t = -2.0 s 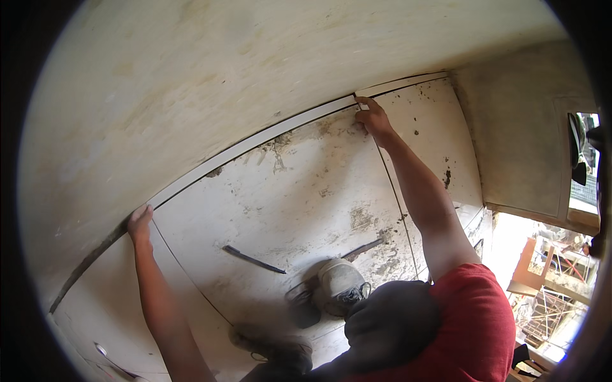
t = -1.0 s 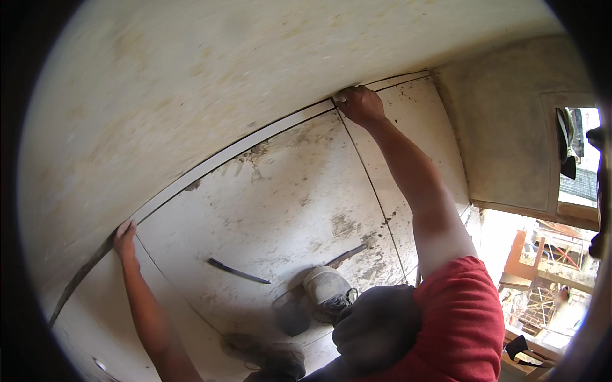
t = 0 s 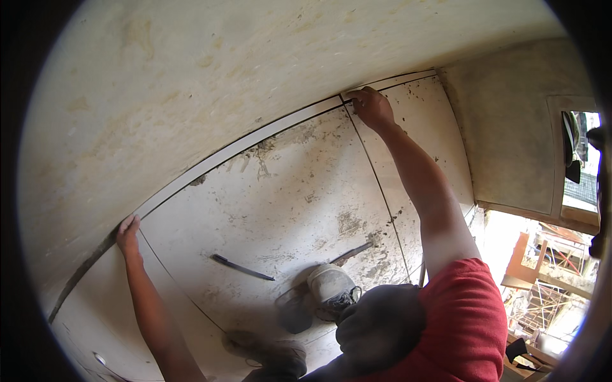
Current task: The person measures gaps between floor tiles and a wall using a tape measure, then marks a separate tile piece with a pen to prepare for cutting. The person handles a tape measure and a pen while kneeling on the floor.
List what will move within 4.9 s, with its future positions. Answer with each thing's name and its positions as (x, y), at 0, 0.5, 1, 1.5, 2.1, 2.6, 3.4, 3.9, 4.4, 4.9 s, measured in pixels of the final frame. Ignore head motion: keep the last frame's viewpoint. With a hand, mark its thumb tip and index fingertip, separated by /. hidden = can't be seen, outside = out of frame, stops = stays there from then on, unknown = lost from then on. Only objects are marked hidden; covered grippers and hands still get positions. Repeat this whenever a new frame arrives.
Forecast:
right hand: (354, 101)/(351, 96) (342, 97)/(356, 89) (342, 101)/(352, 90) (344, 103)/(348, 95) (367, 101)/(365, 97) (357, 106)/(351, 96) (357, 101)/(353, 91) (350, 96)/(349, 88) (346, 100)/(350, 95) (346, 101)/(348, 95)

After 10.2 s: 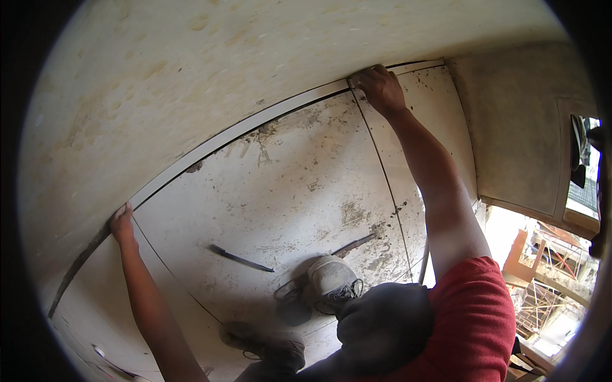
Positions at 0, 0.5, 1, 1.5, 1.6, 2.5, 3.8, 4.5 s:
left hand: (128, 203)/(127, 204) (128, 203)/(127, 203) (128, 203)/(127, 203) (128, 202)/(127, 204) (127, 203)/(126, 204) (128, 204)/(127, 202) (152, 292)/(147, 287) (158, 287)/(149, 280)
right hand: (362, 85)/(358, 83) (362, 83)/(357, 79) (359, 93)/(359, 82) (350, 100)/(349, 92) (349, 99)/(349, 91) (350, 98)/(349, 91) (164, 373)/(161, 365) (163, 343)/(160, 332)

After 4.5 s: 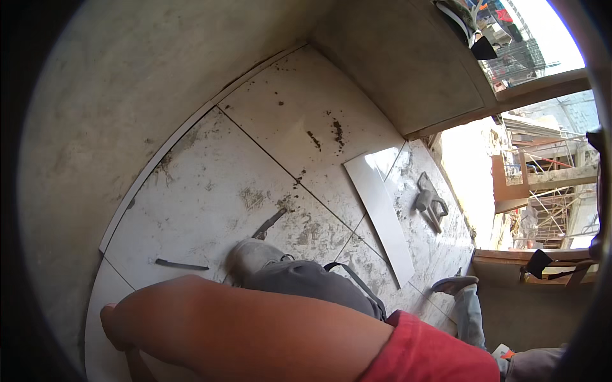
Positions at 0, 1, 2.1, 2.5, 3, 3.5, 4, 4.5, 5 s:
black tape measure with green blade: (247, 302) (247, 302) (248, 298) (151, 288) (157, 291) (209, 282) (199, 290) (216, 246) (215, 248)
left hand: (145, 322)/(139, 320) (163, 317)/(156, 308) (253, 299)/(251, 280) (130, 286)/(137, 268) (158, 299)/(138, 280) (176, 295)/(185, 286) (176, 307)/(176, 302) (147, 316)/(139, 310) (153, 310)/(153, 309)
right hand: (130, 337)/(130, 332) (204, 129)/(212, 129) (176, 192)/(186, 185) (112, 267)/(141, 283) (127, 277)/(150, 290) (185, 304)/(194, 285) (185, 314)/(193, 312) (200, 267)/(213, 266) (204, 263)/(213, 264)

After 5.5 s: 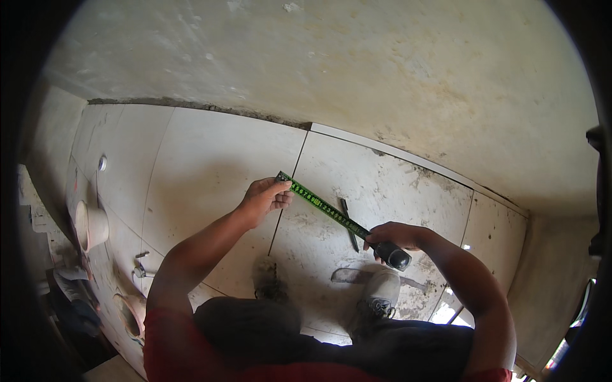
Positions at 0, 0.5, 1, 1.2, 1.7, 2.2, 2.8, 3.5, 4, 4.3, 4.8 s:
black tape measure with green blade: (391, 254) (411, 256) (395, 247) (403, 243) (420, 252) (420, 245) (423, 241) (408, 248) (397, 264) (368, 260) (219, 278)
left hand: (287, 182)/(287, 187) (192, 143)/(192, 147) (283, 174)/(284, 180) (253, 158)/(255, 165) (214, 153)/(218, 157) (252, 143)/(256, 146) (251, 165)/(251, 174) (263, 161)/(267, 170) (235, 155)/(244, 162) (317, 205)/(322, 214) (204, 227)/(232, 237)
right hand: (368, 239)/(366, 249) (388, 242)/(389, 251) (376, 232)/(377, 239) (386, 230)/(387, 236) (405, 240)/(409, 245) (408, 227)/(413, 236) (404, 227)/(411, 235) (392, 231)/(397, 241) (375, 252)/(377, 260) (343, 237)/(346, 254) (211, 246)/(212, 252)

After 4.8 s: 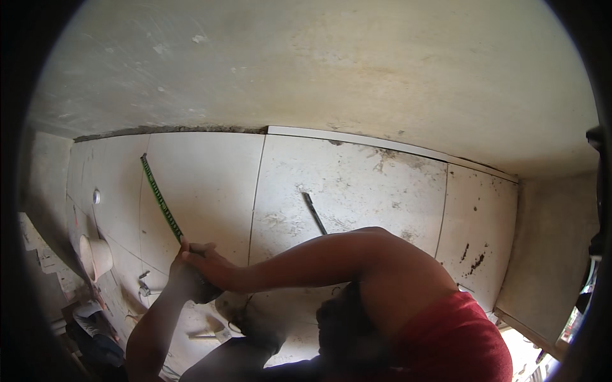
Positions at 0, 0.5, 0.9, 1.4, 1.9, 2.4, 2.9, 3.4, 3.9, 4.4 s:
black tape measure with green blade: (200, 282) (192, 263) (206, 242) (207, 259) (236, 281) (242, 261) (249, 257) stops
left hand: (181, 238)/(207, 244) (184, 221)/(194, 241) (199, 205)/(211, 225) (202, 226)/(208, 241) (244, 249)/(247, 268) (251, 228)/(253, 246) (254, 223)/(261, 238) (255, 222)/(262, 237) (255, 222)/(264, 236) (258, 222)/(267, 238)
right hand: (186, 254)/(192, 259) (252, 227)/(276, 227) (255, 210)/(278, 204) (217, 238)/(230, 226) (241, 196)/(243, 205) (256, 179)/(261, 188) (263, 176)/(268, 182) (262, 174)/(267, 182) (263, 167)/(269, 173) (270, 145)/(276, 151)

